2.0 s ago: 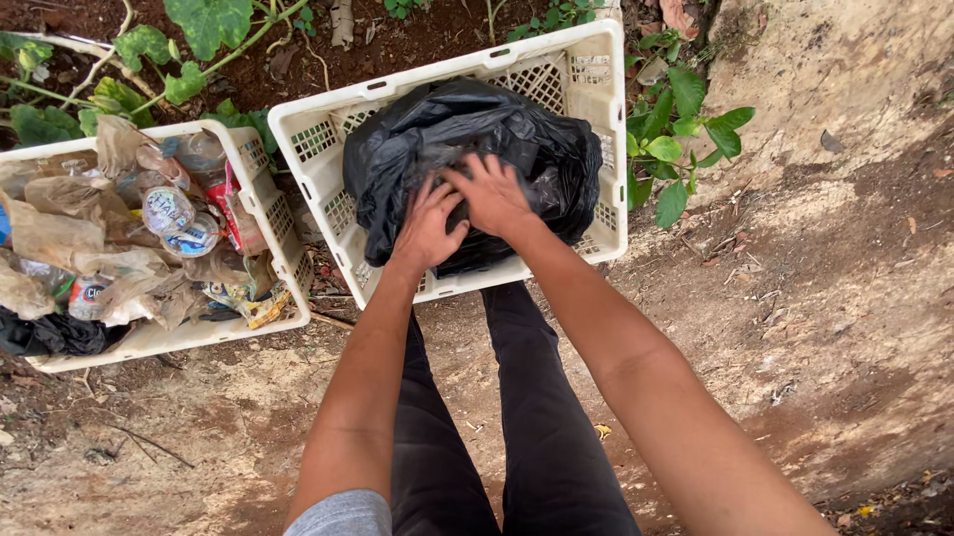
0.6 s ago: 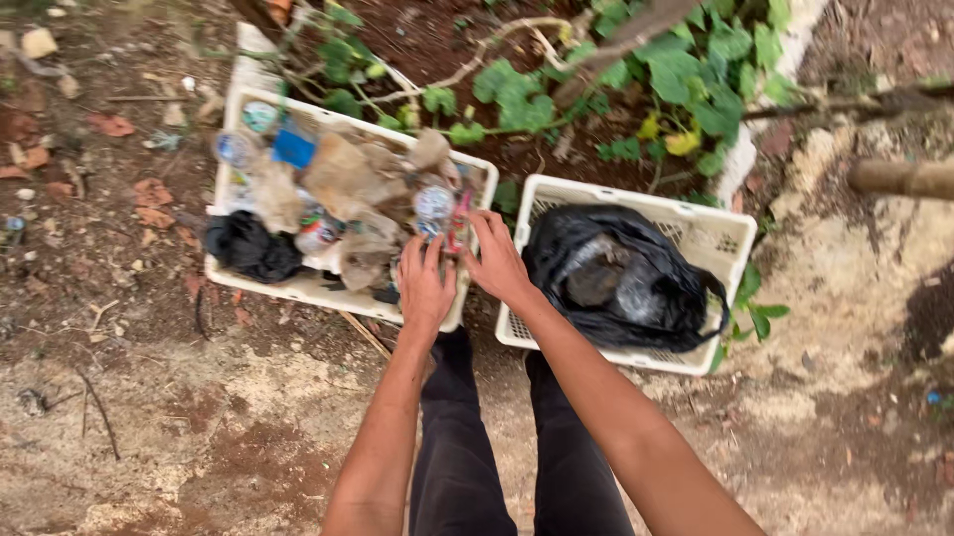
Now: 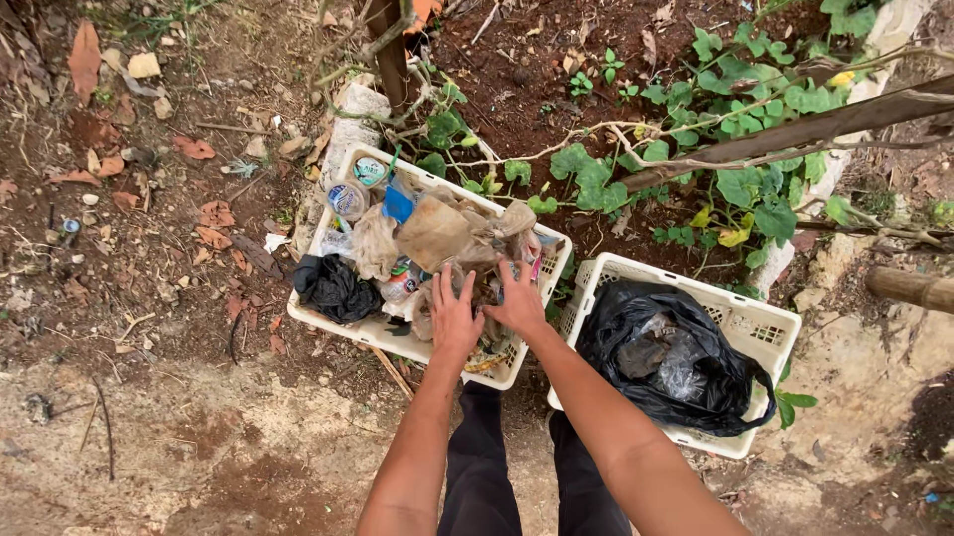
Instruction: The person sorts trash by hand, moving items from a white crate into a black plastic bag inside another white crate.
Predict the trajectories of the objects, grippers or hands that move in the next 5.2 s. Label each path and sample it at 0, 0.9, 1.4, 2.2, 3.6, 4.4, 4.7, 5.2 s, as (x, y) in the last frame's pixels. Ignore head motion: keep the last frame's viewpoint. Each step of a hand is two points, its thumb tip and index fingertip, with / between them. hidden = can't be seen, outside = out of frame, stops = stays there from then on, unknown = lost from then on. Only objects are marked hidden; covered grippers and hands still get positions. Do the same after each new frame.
bunch of used plastic cups: (484, 283) (512, 287) (647, 326) (668, 354) stops
bunch of brown and cream wrappers: (489, 354) (489, 354) (489, 354) (489, 354) (491, 306) (504, 319) (518, 313) (521, 312)
left hand: (479, 317)/(471, 274) (511, 305)/(496, 290) (655, 345)/(652, 332) (680, 383)/(681, 355) (485, 326)/(470, 304) (499, 338)/(488, 309) (503, 322)/(483, 302) (496, 318)/(483, 308)
right hand: (484, 313)/(503, 259) (524, 291)/(533, 266) (653, 337)/(660, 315) (687, 377)/(691, 359) (481, 319)/(514, 293) (515, 330)/(518, 307) (521, 333)/(528, 309) (520, 329)/(539, 300)

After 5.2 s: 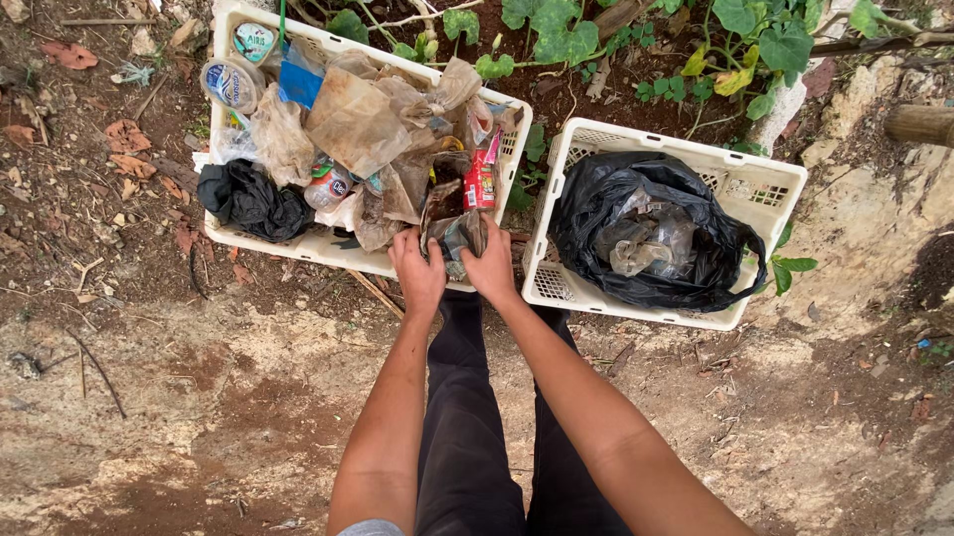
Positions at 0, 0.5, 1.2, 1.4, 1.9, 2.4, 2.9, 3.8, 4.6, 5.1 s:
large black plastic bag: (653, 232) (653, 232) (653, 232) (653, 232) (653, 232) (653, 232) (638, 234) (695, 261) stops
bunch of brown and cream wrappers: (453, 234) (453, 223) (602, 237) (619, 243) (588, 234) (573, 248) (698, 256) stops
left hand: (433, 240)/(418, 229) (464, 250)/(442, 225) (693, 299)/(692, 259) (713, 289)/(713, 259) (653, 264)/(666, 242) (650, 268)/(638, 238) (671, 223)/(679, 173) (658, 269)/(672, 244) (500, 317)/(487, 276) (464, 329)/(448, 289)
right hand: (463, 249)/(484, 212) (465, 236)/(471, 195) (666, 285)/(671, 250) (690, 280)/(691, 254) (672, 244)/(674, 239) (679, 238)/(684, 232) (685, 245)/(671, 250) (672, 251)/(687, 225) (536, 306)/(541, 263) (475, 293)/(464, 245)

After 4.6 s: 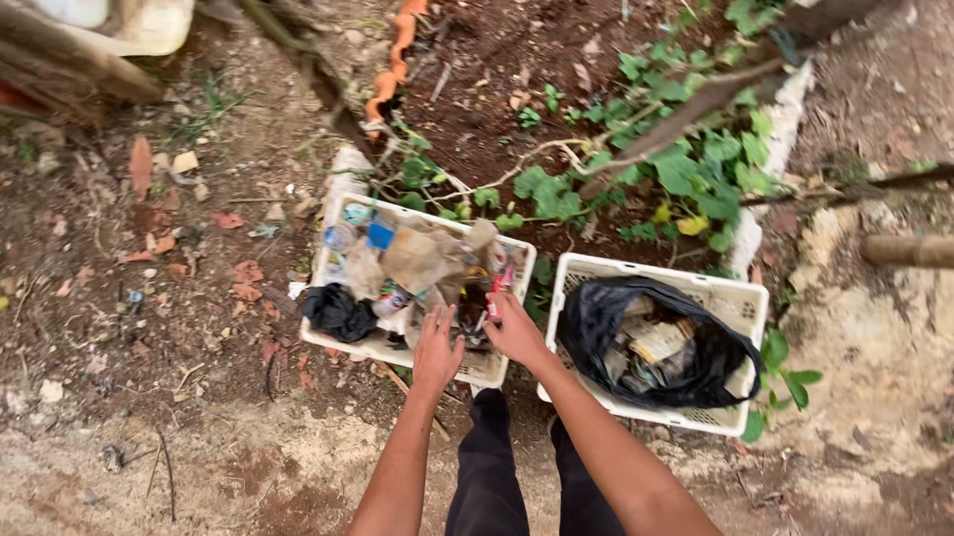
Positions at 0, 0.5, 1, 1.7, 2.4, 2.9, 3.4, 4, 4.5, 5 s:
bundle of brown paper and plastic film: (417, 259) (417, 259) (417, 259) (428, 251) (433, 250) (426, 262) (420, 270) (431, 281) (434, 291) (428, 297)
left hand: (462, 338)/(452, 303) (436, 356)/(426, 323) (421, 306)/(405, 277) (412, 283)/(407, 266) (422, 273)/(417, 249) (411, 281)/(388, 260) (415, 277)/(394, 267) (426, 279)/(425, 274) (396, 281)/(396, 279) (387, 290)/(405, 284)
right hand: (487, 322)/(491, 290) (445, 322)/(436, 282) (445, 307)/(424, 259) (432, 297)/(430, 282) (444, 301)/(453, 282) (442, 297)/(458, 252) (425, 303)/(430, 263) (424, 301)/(431, 275) (426, 294)/(434, 285) (425, 309)/(432, 291)

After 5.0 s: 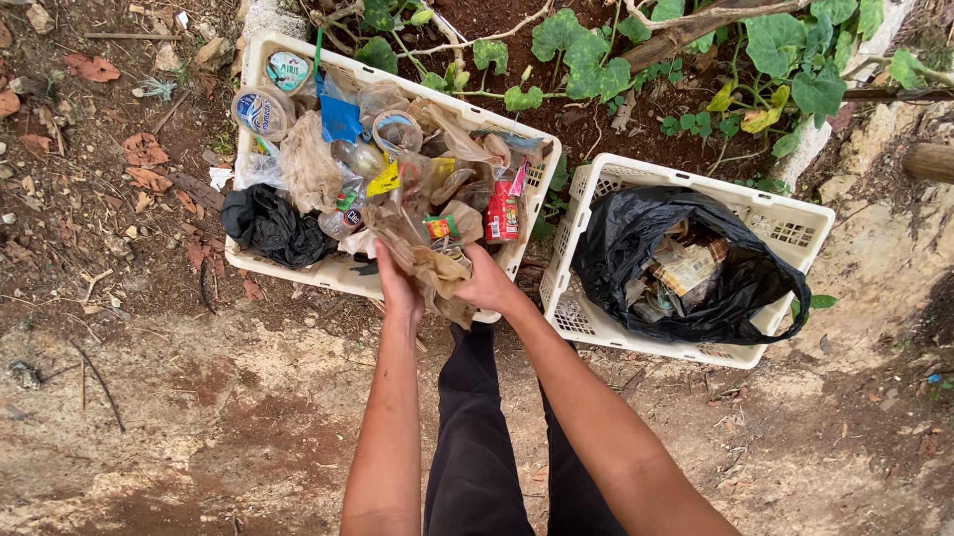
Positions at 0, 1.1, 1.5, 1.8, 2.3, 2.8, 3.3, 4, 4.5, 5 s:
bundle of brown paper and plastic film: (431, 249) (443, 231) (447, 236) (478, 255) (698, 268) (654, 265) (645, 267) (659, 259) stops
left hand: (380, 246)/(400, 229) (389, 249)/(362, 242) (419, 255)/(404, 213) (457, 250)/(450, 234) (669, 251)/(660, 227) (639, 280)/(633, 263) (646, 267)/(641, 247) (659, 262)/(666, 225) (653, 278)/(661, 249) (529, 264)/(527, 230)
right hand: (438, 286)/(444, 254) (474, 277)/(488, 242) (463, 293)/(482, 232) (496, 307)/(511, 237) (694, 299)/(716, 261) (662, 295)/(659, 268) (656, 268)/(666, 239) (680, 250)/(701, 238) (665, 275)/(683, 254) (531, 262)/(535, 237)

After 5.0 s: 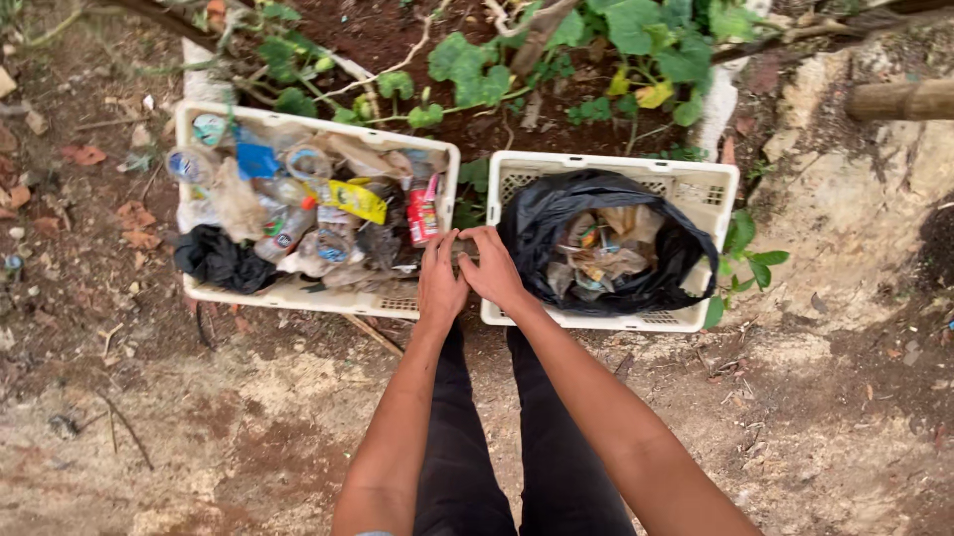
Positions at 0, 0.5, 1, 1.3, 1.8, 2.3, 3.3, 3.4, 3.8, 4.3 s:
plastic bottle with red label and yellow cap: (422, 214) (408, 203) (414, 214) (420, 233) (547, 205) (599, 246) (628, 262) stops
left hand: (461, 257)/(454, 229) (417, 233)/(398, 212) (410, 234)/(406, 235) (409, 245)/(409, 245) (529, 216)/(527, 211) (586, 242)/(587, 228) (560, 243)/(559, 231) (535, 234)/(533, 226) (378, 218)/(363, 203) (317, 192)/(292, 194)
right hand: (463, 255)/(464, 233) (411, 227)/(418, 189) (415, 231)/(432, 225) (425, 240)/(438, 234) (546, 234)/(550, 206) (616, 272)/(622, 234) (563, 249)/(580, 222) (540, 244)/(552, 224) (389, 205)/(396, 167) (363, 192)/(364, 154)

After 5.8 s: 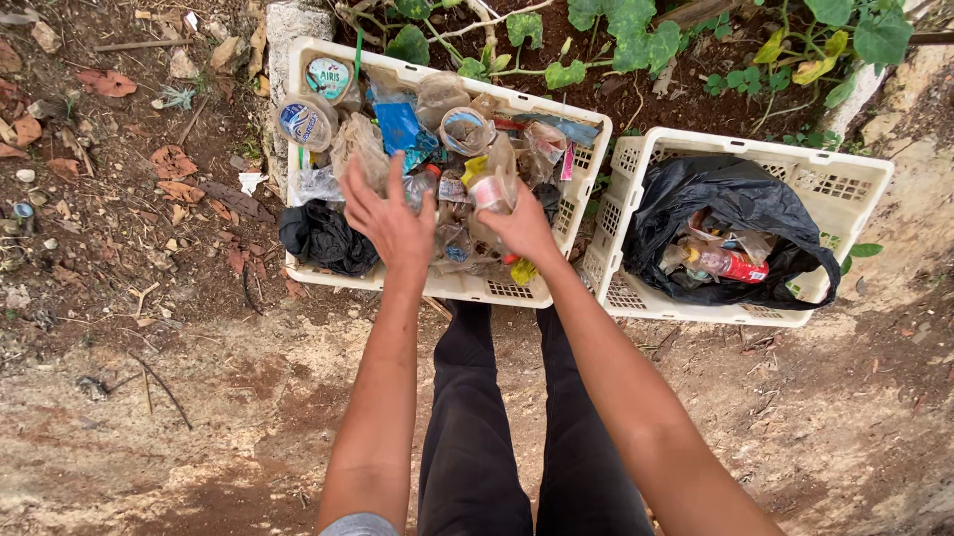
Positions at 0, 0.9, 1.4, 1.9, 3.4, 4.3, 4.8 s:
clear bottle bunched with plastic film and yellow wrapper: (493, 191) (542, 218) (720, 270) (705, 241) (675, 239) stops
small crumpled black plastic bag: (325, 238) (325, 238) (325, 238) (325, 238) (325, 238) (325, 238) (278, 199)
clear Cleo bottle with orange cap: (420, 188) (420, 188) (420, 188) (420, 188) (420, 188) (373, 169) (398, 175)
left hand: (424, 193)/(396, 160) (525, 238)/(512, 213) (711, 280)/(693, 254) (699, 227)/(686, 212) (508, 202)/(507, 204) (343, 232)/(305, 189) (344, 220)/(333, 195)
right hand: (479, 216)/(491, 182) (544, 239)/(523, 218) (719, 293)/(700, 257) (709, 275)/(717, 234) (542, 421)/(516, 384) (375, 189)/(376, 140) (398, 204)/(413, 150)

